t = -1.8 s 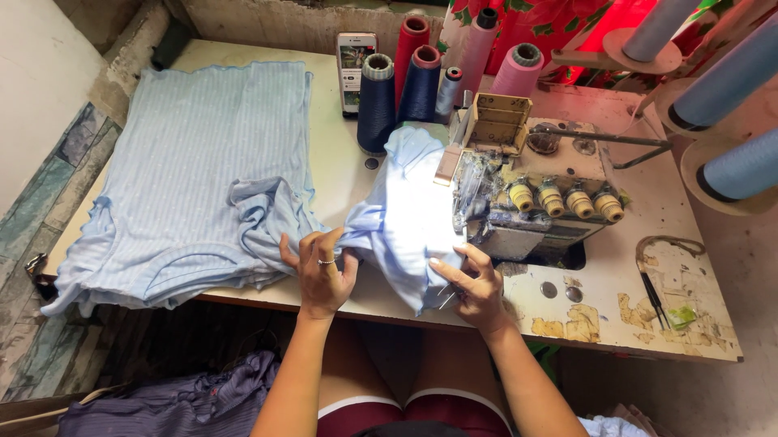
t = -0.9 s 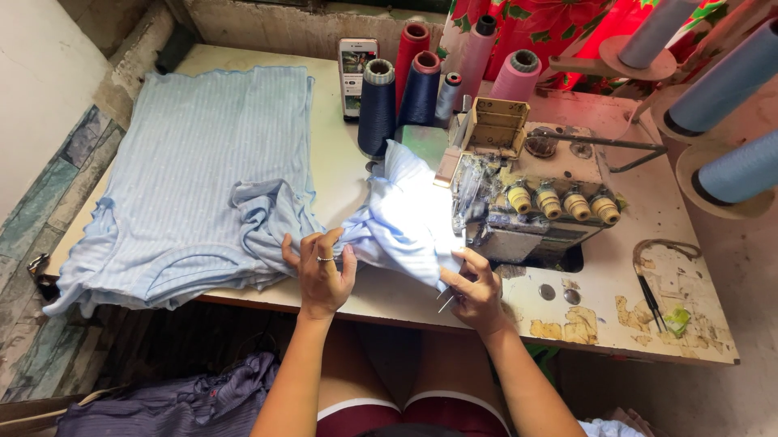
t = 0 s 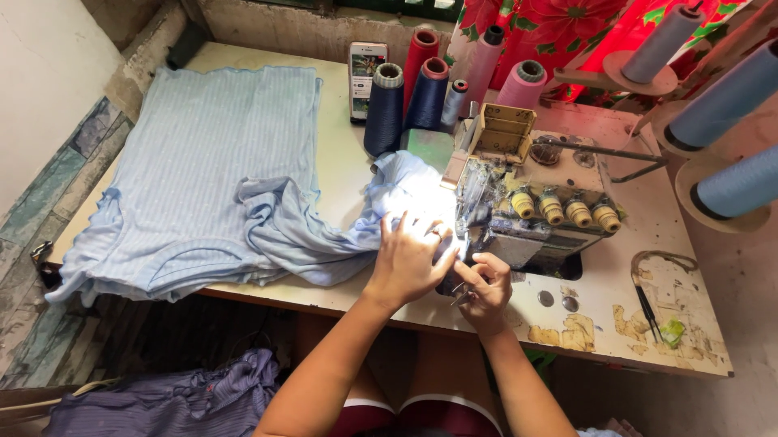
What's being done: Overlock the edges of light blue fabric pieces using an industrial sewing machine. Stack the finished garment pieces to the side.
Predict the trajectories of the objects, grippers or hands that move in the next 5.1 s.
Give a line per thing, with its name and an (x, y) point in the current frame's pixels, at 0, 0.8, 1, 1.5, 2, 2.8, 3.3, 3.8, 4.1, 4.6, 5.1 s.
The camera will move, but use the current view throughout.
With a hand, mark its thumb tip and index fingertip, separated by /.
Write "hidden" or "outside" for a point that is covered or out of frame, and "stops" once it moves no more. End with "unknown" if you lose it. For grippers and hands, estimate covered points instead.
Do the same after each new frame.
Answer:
light blue ribbed shirt: (365, 225) (352, 225) (352, 223) (346, 222) (347, 218) (354, 232) (363, 237) (359, 230) (357, 236) stops
thread snips with pink handle: (461, 294) (483, 247) (481, 235) (469, 224) (470, 210) (484, 264) (450, 292) (430, 264) (414, 288) (438, 271) (419, 288)
left hand: (456, 246)/(450, 233) (440, 205)/(439, 177) (434, 205)/(424, 174) (427, 203)/(421, 181) (424, 202)/(421, 180) (389, 234)/(382, 223) (300, 151)/(295, 170) (390, 268)/(394, 260) (368, 293)/(362, 313) (363, 288)/(367, 282) (364, 291)/(374, 278)
right hand: (462, 271)/(455, 264) (473, 263)/(489, 268) (474, 247)/(495, 243) (463, 241)/(486, 229) (469, 226)/(481, 220) (461, 256)/(483, 270) (438, 284)/(440, 296) (403, 268)/(413, 248) (394, 285)/(398, 281) (421, 269)/(417, 275) (404, 278)/(402, 274)

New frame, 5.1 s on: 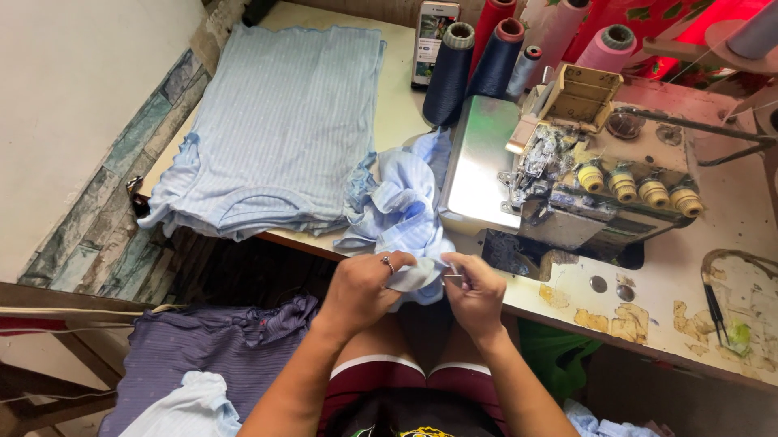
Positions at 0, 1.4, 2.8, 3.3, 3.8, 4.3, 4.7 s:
light blue ribbed shirt: (401, 216) (434, 195) (465, 222) (441, 199) (443, 191) (427, 194) (428, 197)
thread snips with pink handle: (457, 276) (558, 223) (559, 242) (539, 270) (523, 307) (526, 291) (529, 274)
left hand: (402, 272)/(413, 261) (509, 188)/(514, 176) (505, 209)/(508, 183) (529, 272)/(527, 254) (496, 224)/(502, 229) (506, 210)/(506, 214) (515, 199)/(515, 199)
right hand: (442, 264)/(441, 260) (522, 215)/(535, 222) (530, 235)/(531, 227) (523, 244)/(516, 240) (521, 271)/(517, 266) (519, 262)/(522, 260) (523, 248)/(526, 242)

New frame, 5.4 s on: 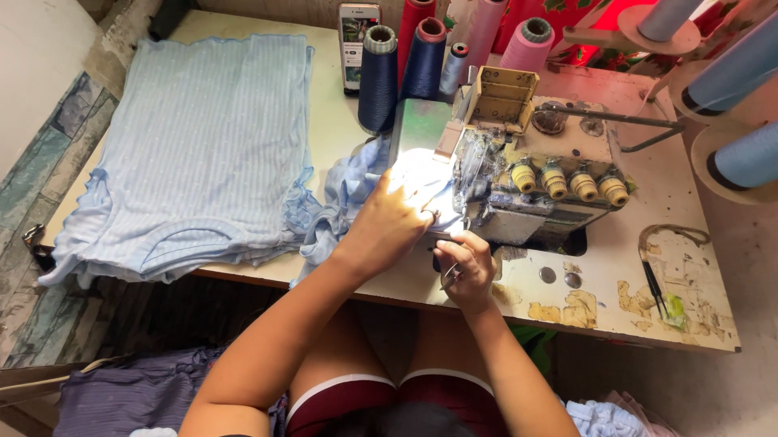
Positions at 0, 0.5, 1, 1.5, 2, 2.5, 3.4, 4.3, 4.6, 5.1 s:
light blue ribbed shirt: (365, 194) (364, 204) (361, 203) (358, 213) (372, 205) (375, 212) (371, 220) (372, 220) (373, 217) (366, 218)
thread snips with pink handle: (451, 276) (464, 263) (450, 286) (456, 261) (458, 259) (459, 258) (460, 259) (463, 257) stops
left hand: (430, 214)/(435, 211) (454, 246)/(440, 248) (438, 222)/(434, 204) (441, 213)/(424, 203) (428, 247)/(404, 225) (420, 268)/(397, 230) (384, 291)/(386, 257) (413, 281)/(422, 289) (429, 277)/(431, 281) (437, 258)/(438, 263)
right hand: (438, 249)/(439, 243) (449, 243)/(457, 231) (439, 256)/(434, 252) (449, 238)/(447, 233) (449, 238)/(447, 230) (457, 239)/(448, 228) (463, 249)/(447, 230) (449, 242)/(451, 228) (431, 266)/(457, 229) (455, 247)/(480, 224)

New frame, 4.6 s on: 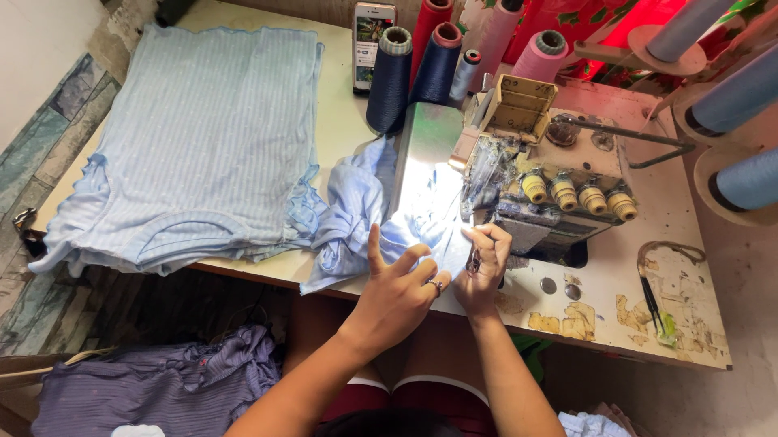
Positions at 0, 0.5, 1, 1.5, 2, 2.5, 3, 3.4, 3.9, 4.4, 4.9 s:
light blue ribbed shirt: (383, 216) (376, 217) (376, 219) (367, 219) (368, 209) (372, 208) (420, 200) (366, 230) (368, 222) (378, 221) (370, 230)
thread snips with pink handle: (473, 260) (475, 261) (474, 264) (485, 268) (487, 225) (475, 198) (518, 256) (485, 252) (503, 233) (503, 245) (479, 260)
left hand: (439, 277)/(441, 281) (447, 259)/(447, 264) (459, 248)/(459, 240) (457, 203)/(454, 194) (438, 191)/(431, 171) (446, 189)/(438, 170) (400, 115)/(411, 118) (348, 192)/(333, 171) (380, 284)/(364, 248) (364, 275)/(369, 259) (357, 295)/(356, 288)
right hand: (439, 267)/(466, 231) (462, 249)/(489, 228) (464, 243)/(487, 229) (465, 244)/(475, 259) (481, 231)/(499, 228) (474, 219)/(486, 224) (501, 247)/(510, 240) (475, 256)/(467, 249) (486, 225)/(498, 206) (502, 242)/(497, 236) (481, 269)/(485, 272)

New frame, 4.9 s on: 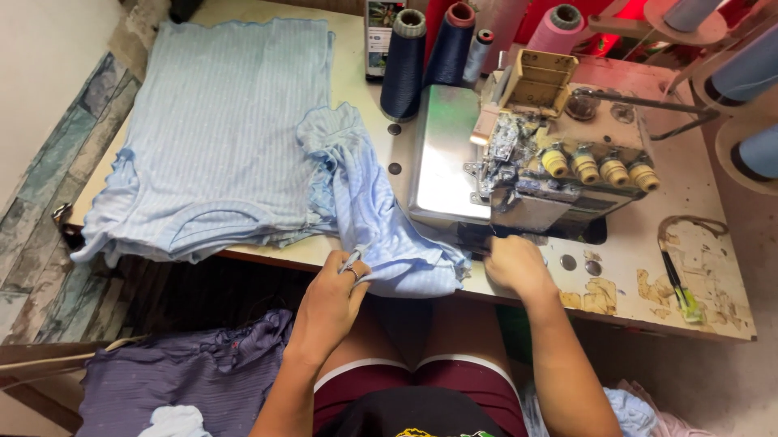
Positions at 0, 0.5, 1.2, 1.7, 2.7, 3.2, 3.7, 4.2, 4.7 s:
light blue ribbed shirt: (377, 218) (376, 216) (380, 214) (375, 216) (427, 210) (424, 217) (419, 218) (424, 210) (415, 205)
thread snips with pink handle: (489, 246) (500, 225) (523, 251) (470, 256) (519, 210) (522, 207) (525, 204) (526, 203) (523, 209)
left hand: (366, 284)/(365, 277) (372, 284)/(372, 282) (372, 250)/(372, 256) (365, 259)/(365, 231) (471, 182)/(457, 127) (488, 178)/(488, 158) (489, 170)/(491, 153) (491, 150)/(484, 145) (460, 187)/(452, 179)
right hand: (491, 255)/(495, 258) (488, 217)/(495, 199) (500, 242)/(504, 233) (436, 255)/(432, 256) (488, 212)/(503, 220) (494, 208)/(503, 207) (497, 209)/(505, 206) (498, 205)/(492, 201) (484, 209)/(498, 199)

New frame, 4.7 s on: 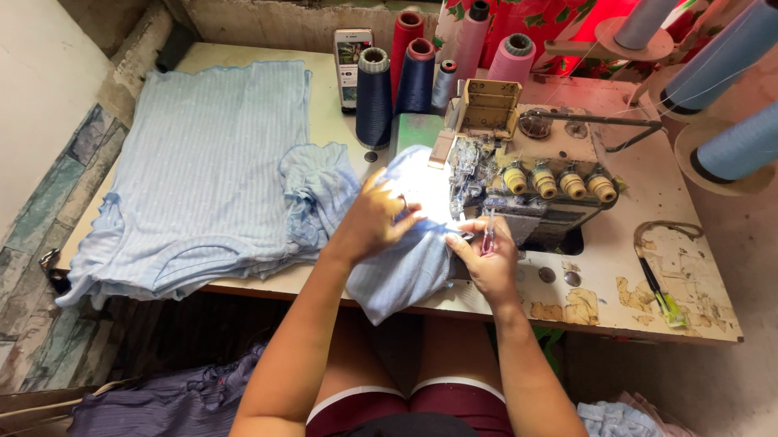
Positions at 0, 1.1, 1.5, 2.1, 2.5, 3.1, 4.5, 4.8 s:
light blue ribbed shirt: (383, 237) (366, 217) (360, 215) (349, 218) (355, 221) (361, 218) stops
thread snips with pink handle: (487, 234) (465, 299) (466, 291) (462, 292) (463, 289) (467, 290) stops
left hand: (423, 218)/(416, 210) (424, 237)/(437, 223) (413, 235)/(420, 209) (439, 206)/(441, 187) (446, 194)/(447, 180) (442, 206)/(444, 191) (448, 197)/(452, 190) (456, 193)/(453, 185)
right hand: (451, 236)/(464, 226) (457, 267)/(457, 265) (454, 265)/(457, 262) (448, 263)/(454, 262) (449, 262)/(456, 260) (454, 263)/(459, 260) stops

